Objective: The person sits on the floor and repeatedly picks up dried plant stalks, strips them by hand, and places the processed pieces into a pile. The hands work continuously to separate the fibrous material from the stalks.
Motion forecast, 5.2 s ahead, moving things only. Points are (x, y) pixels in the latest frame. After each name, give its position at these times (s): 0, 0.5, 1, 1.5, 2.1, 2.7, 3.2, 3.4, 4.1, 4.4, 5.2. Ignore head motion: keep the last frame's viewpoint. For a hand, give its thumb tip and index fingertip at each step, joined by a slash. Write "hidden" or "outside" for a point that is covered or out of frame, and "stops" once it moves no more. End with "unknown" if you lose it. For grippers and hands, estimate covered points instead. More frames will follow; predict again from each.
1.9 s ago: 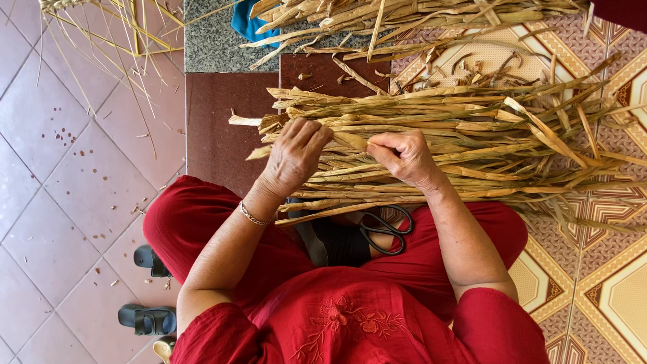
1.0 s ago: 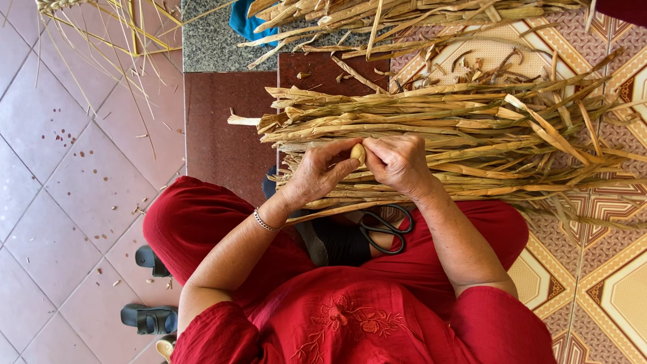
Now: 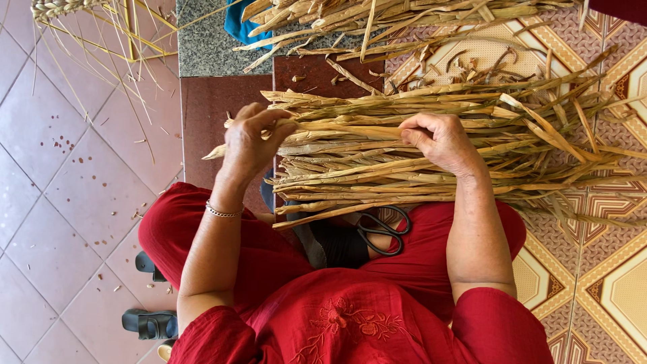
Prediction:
dried plant stalk: (374, 131) (358, 73) (479, 129) (479, 129) hidden hidden hidden hidden hidden hidden hidden
dried plant stalk: hidden hidden hidden hidden hidden (361, 134) (350, 137) (345, 138) (333, 130) (357, 107) hidden
bundle of dried stalks: (441, 148) (441, 148) (441, 148) (435, 138) (434, 137) (421, 128) stops
left hand: (296, 126)/(287, 115) (223, 90)/(216, 94) (316, 125)/(317, 108) (326, 148)/(330, 137) (312, 131)/(322, 117) (322, 150)/(323, 130) (319, 139)/(317, 136) (309, 137)/(312, 127) (311, 134)/(307, 125) (256, 98)/(257, 94) (302, 116)/(300, 102)
right hand: (401, 133)/(400, 129) (452, 94)/(464, 92) (390, 138)/(391, 136) (386, 113)/(390, 111) (372, 160)/(376, 151) (382, 142)/(382, 130) (368, 149)/(364, 133) (355, 147)/(352, 135) (347, 131)/(343, 125) (380, 133)/(387, 114) (351, 162)/(360, 160)

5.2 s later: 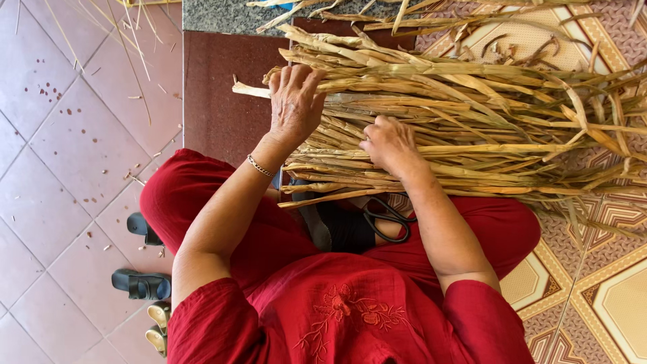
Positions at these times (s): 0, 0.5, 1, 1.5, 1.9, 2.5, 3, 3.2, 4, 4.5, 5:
dried plant stalk: hidden (366, 132) (361, 117) (353, 118) (349, 125) (352, 121) (361, 133) (363, 135) (363, 123) (357, 87) (453, 68)
left hand: (322, 94)/(322, 78) (336, 132)/(332, 107) (280, 88)/(295, 80) (314, 104)/(317, 92) (308, 109)/(319, 105) (334, 118)/(327, 99) (348, 136)/(349, 144) (354, 142)/(358, 123) (342, 117)/(351, 112) (173, 45)/(167, 24) (294, 69)/(296, 59)
right hand: (364, 148)/(375, 148) (387, 137)/(385, 131) (375, 133)/(370, 126) (366, 129)/(362, 117) (362, 137)/(358, 131) (365, 132)/(362, 121) (376, 125)/(371, 124) (373, 126)/(371, 124) (372, 133)/(373, 124) (398, 108)/(397, 106) (583, 111)/(632, 78)

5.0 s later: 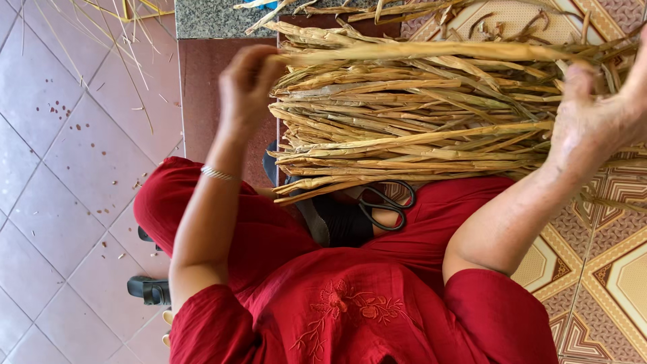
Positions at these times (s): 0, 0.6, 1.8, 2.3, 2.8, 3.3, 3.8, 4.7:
dried plant stalk: (435, 49) (471, 68) stops
dried plant stalk: hidden (382, 134) (362, 106) (357, 119) (360, 121) (359, 121) (361, 116) (371, 131)
left hand: (278, 65)/(279, 55) (355, 143)/(355, 115) (315, 109)/(312, 89) (325, 118)/(330, 106) (316, 123)/(337, 94) (338, 124)/(345, 139) (332, 119)/(332, 102) (369, 148)/(370, 116)
right hand: (574, 81)/(621, 42) (396, 143)/(393, 130) (388, 117)/(384, 111) (376, 120)/(371, 108) (380, 127)/(374, 125) (379, 111)/(375, 108) (379, 119)/(378, 121) (382, 118)/(379, 114)

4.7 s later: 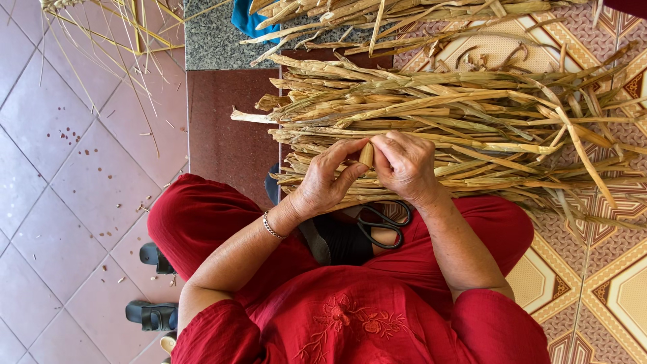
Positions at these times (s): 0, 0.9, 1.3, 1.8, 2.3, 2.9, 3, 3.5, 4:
dried plant stalk: (367, 154) (365, 126) (358, 136) (362, 147) (355, 143) (360, 155) stops
left hand: (365, 169)/(366, 140) (294, 122)/(299, 92) (319, 130)/(322, 109) (340, 157)/(338, 157) (334, 141)/(331, 133) (355, 166)/(357, 148) (357, 167)/(359, 147) (359, 162)/(355, 152) (354, 161)/(353, 151)
right hand: (377, 142)/(373, 138) (389, 144)/(386, 133) (383, 150)/(377, 139) (380, 139)/(380, 139) (370, 144)/(370, 144) (366, 146)/(365, 143) stops

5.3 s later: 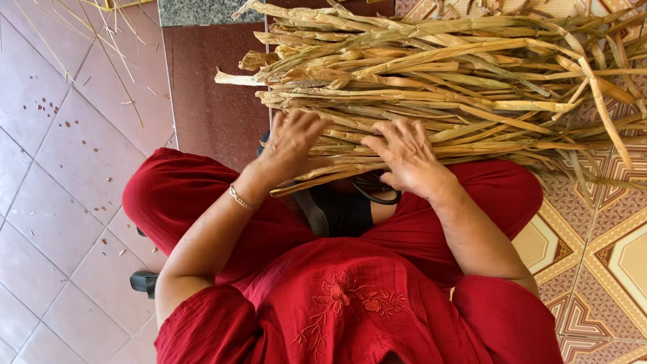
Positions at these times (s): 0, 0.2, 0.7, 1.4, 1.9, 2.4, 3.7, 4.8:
dried plant stalk: hidden hidden hidden hidden (374, 109) (329, 81) (333, 97) (340, 105)
bundle of dried stalks: (440, 94) (437, 94) (441, 91) (440, 87) (444, 80) stops
left hand: (326, 163)/(331, 111) (311, 185)/(339, 134) (300, 82)/(335, 46) (330, 116)/(338, 93) (341, 114)/(345, 93) (308, 91)/(303, 69) (317, 106)/(316, 100) (338, 109)/(333, 101)
right hand: (389, 169)/(368, 136) (402, 146)/(376, 123) (421, 70)/(415, 53) (394, 108)/(398, 94) (395, 121)/(388, 109) (351, 93)/(343, 75) (350, 93)/(347, 84) (350, 106)/(348, 102)

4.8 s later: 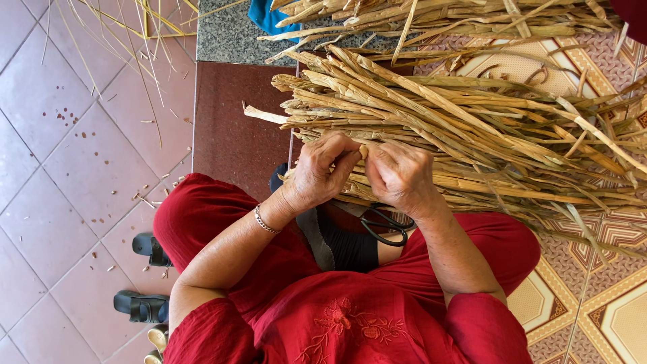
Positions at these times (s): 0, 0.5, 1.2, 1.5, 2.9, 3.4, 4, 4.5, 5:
dried plant stalk: (364, 151) (379, 138) (364, 141) (365, 140) (368, 156) (363, 149) (417, 125) (428, 92) (428, 92)
left hand: (362, 155)/(358, 147) (345, 153)/(352, 133) (330, 137)/(339, 127) (349, 149)/(355, 159) (367, 168)/(369, 142) (363, 151)/(357, 146) (327, 112)/(332, 107) (333, 125)/(334, 99) (340, 151)/(343, 135)
right hand: (371, 152)/(370, 149) (407, 160)/(418, 123) (395, 146)/(384, 142) (389, 135)/(382, 128) (382, 146)/(377, 139) (376, 151)/(370, 142) (449, 121)/(460, 127) (386, 172)/(386, 164) (379, 161)/(382, 155)

